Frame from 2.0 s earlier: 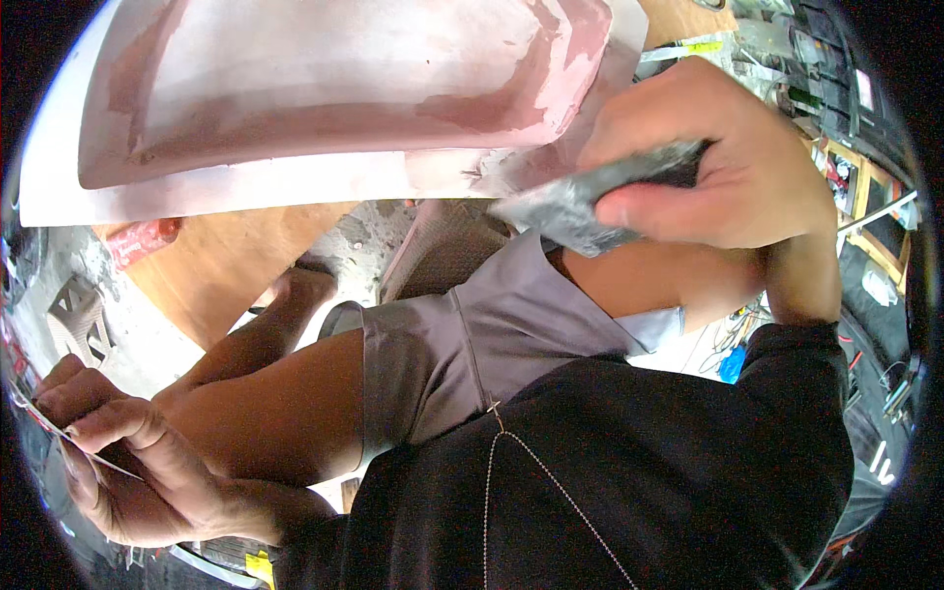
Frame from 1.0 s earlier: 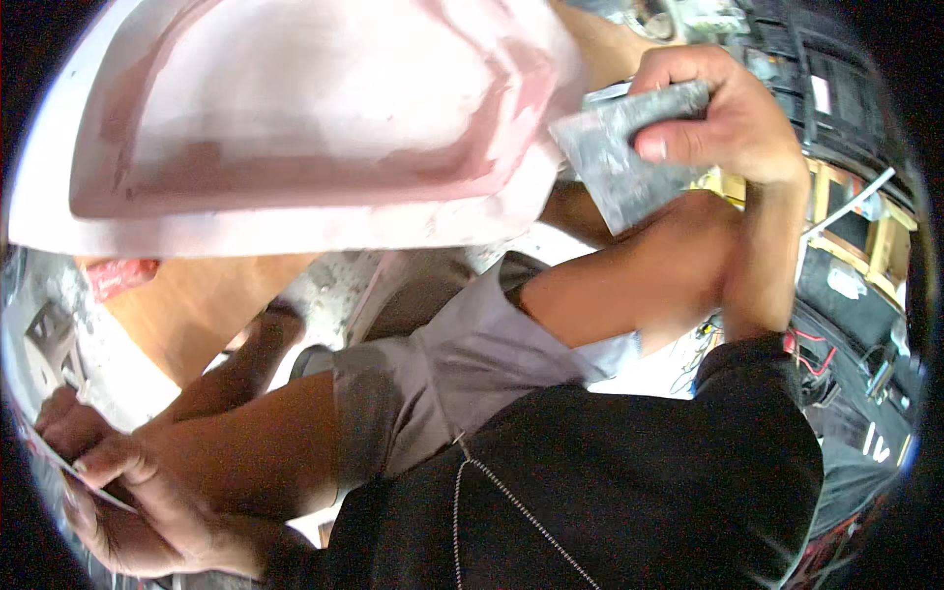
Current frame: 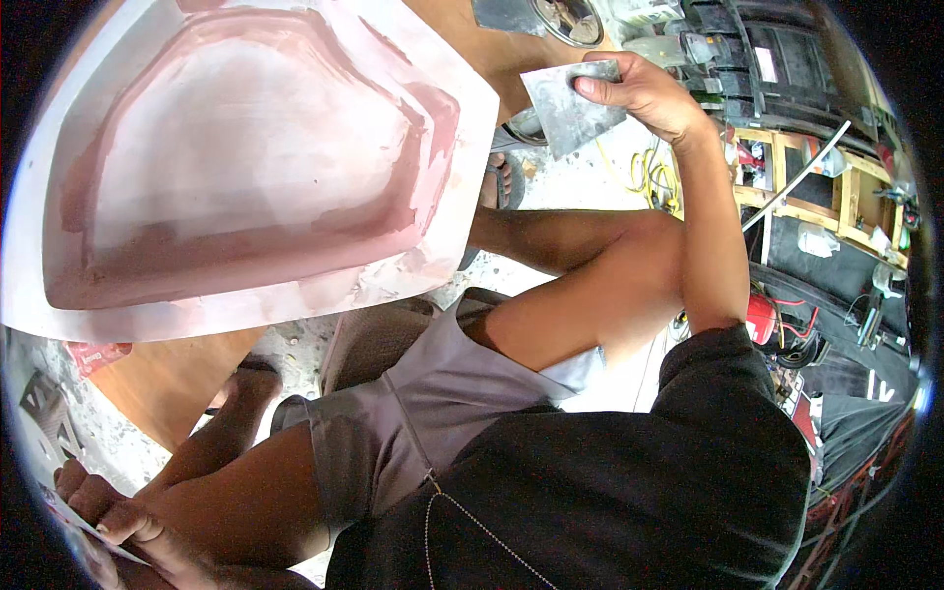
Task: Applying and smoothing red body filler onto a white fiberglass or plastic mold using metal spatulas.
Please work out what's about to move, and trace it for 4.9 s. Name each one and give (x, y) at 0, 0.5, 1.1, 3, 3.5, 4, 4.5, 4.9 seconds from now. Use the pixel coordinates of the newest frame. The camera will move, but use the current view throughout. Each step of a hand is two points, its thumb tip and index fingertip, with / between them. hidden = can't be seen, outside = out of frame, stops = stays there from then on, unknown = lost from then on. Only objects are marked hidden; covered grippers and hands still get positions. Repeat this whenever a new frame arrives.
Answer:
metal spatula with red filler blob: (91, 531) hidden (62, 485) (73, 499) (83, 492) (96, 442) hidden (98, 550)
dark gray worn metal spatula: (575, 103) (641, 85) (327, 285) hidden hidden outside hidden (218, 554)
right hand: (577, 87)/(563, 78) (636, 65)/(640, 46) (379, 319)/(337, 322) unknown

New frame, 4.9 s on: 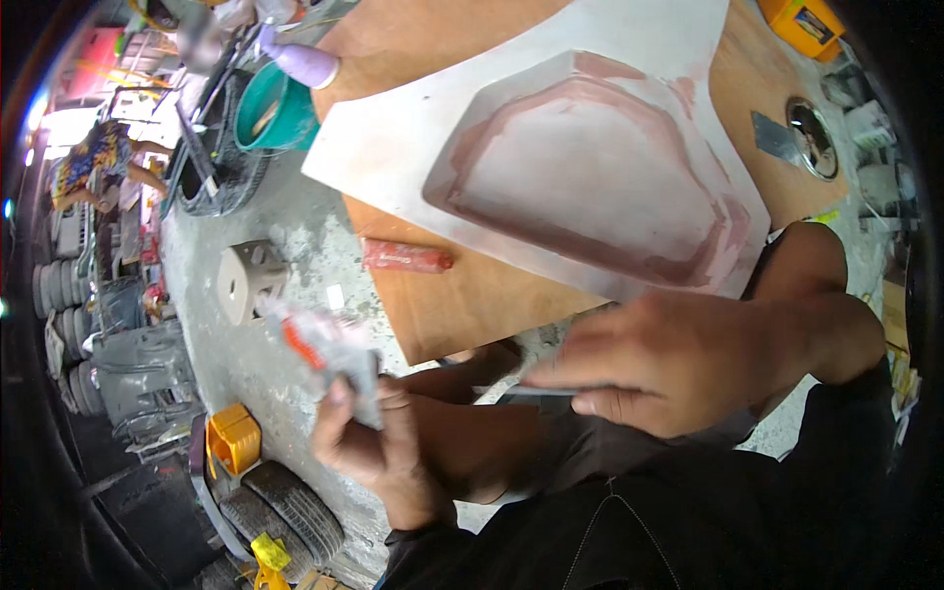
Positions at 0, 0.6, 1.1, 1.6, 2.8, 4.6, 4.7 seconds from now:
metal spatula with red filler blob: (332, 358) (346, 328) (365, 320) (375, 316) (480, 312) (344, 330) (336, 330)
dark gray worn metal spatula: (546, 391) (623, 348) (634, 332) (675, 349) (592, 278) (592, 278) (583, 264)
left hand: (337, 397)/(323, 345) (352, 376)/(332, 305) (361, 365)/(347, 296) (367, 356)/(363, 291) (511, 345)/(478, 304) (364, 361)/(332, 315) (354, 367)/(330, 326)
right hand: (589, 398)/(540, 368) (671, 375)/(642, 347) (674, 362)/(642, 340) (695, 369)/(695, 351) (619, 337)/(584, 322) (612, 313)/(568, 295) (611, 284)/(565, 276)

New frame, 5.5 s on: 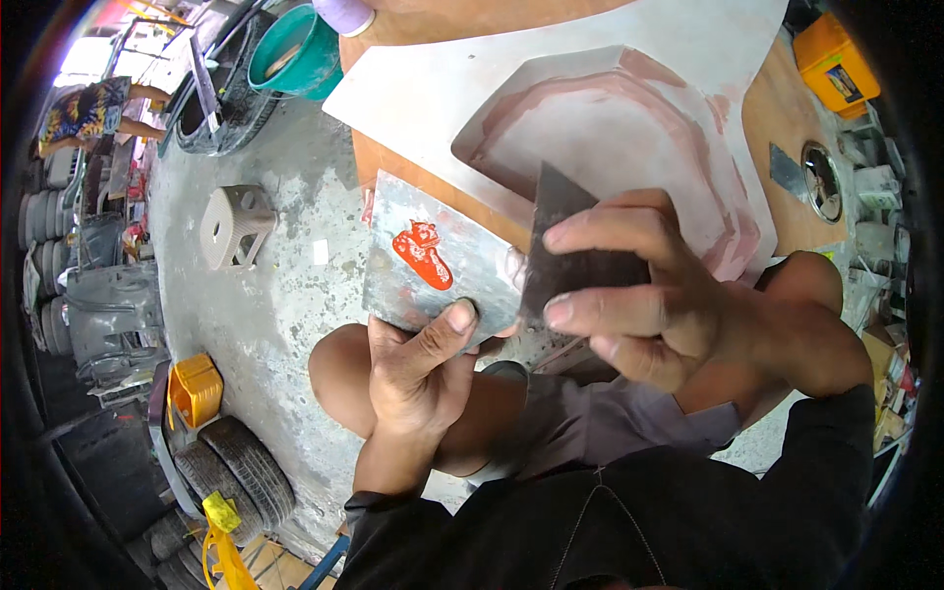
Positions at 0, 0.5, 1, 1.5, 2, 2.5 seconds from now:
metal spatula with red filler blob: (440, 261) (412, 256) (449, 244) (422, 243) (266, 289) (312, 283)
dark gray worn metal spatula: (575, 251) (629, 213) (613, 217) (615, 178) (690, 144) (714, 70)
left hand: (464, 312)/(438, 233) (413, 305)/(390, 243) (455, 284)/(445, 229) (440, 288)/(411, 226) (290, 343)/(286, 309) (313, 340)/(318, 310)
right hand: (613, 325)/(568, 312) (693, 223)/(608, 170) (673, 231)/(583, 147) (663, 249)/(600, 208) (692, 178)/(652, 138) (732, 24)/(683, 30)

